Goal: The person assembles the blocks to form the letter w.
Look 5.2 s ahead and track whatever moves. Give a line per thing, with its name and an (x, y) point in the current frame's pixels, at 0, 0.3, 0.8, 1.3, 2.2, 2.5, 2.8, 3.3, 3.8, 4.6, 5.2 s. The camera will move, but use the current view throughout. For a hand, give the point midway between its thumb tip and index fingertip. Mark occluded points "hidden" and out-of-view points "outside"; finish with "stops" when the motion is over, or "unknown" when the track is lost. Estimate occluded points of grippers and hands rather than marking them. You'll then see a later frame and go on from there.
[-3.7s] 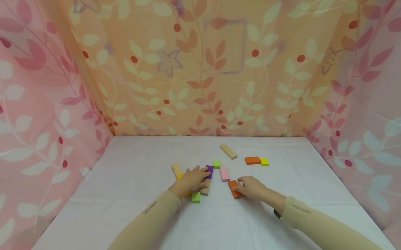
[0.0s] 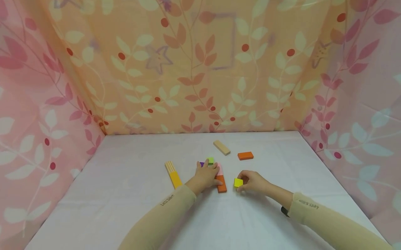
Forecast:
yellow square block: (239, 183) (236, 188) (232, 194) stops
right hand: (237, 187) (234, 193) (233, 195) (231, 194) (231, 194) (232, 186) (238, 170) (242, 154) (238, 149) (225, 152) (231, 152)

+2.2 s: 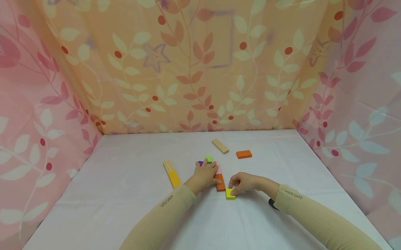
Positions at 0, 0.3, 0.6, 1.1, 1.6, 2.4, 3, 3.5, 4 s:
long plain wooden block: (220, 146) (220, 146) (220, 146) (220, 146) (220, 146) (218, 146) (225, 148) (236, 159) (239, 175)
right hand: (230, 193) (231, 184) (237, 168) (240, 153) (236, 148) (223, 151) (229, 150) (242, 153) (239, 166)

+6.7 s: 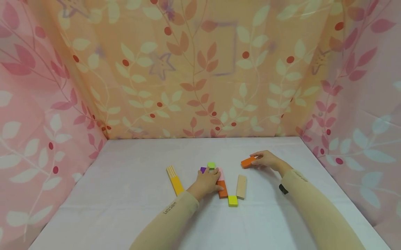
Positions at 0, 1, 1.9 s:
orange rectangular block: (249, 162) (246, 166) (243, 169)
right hand: (251, 160) (245, 166) (241, 169)

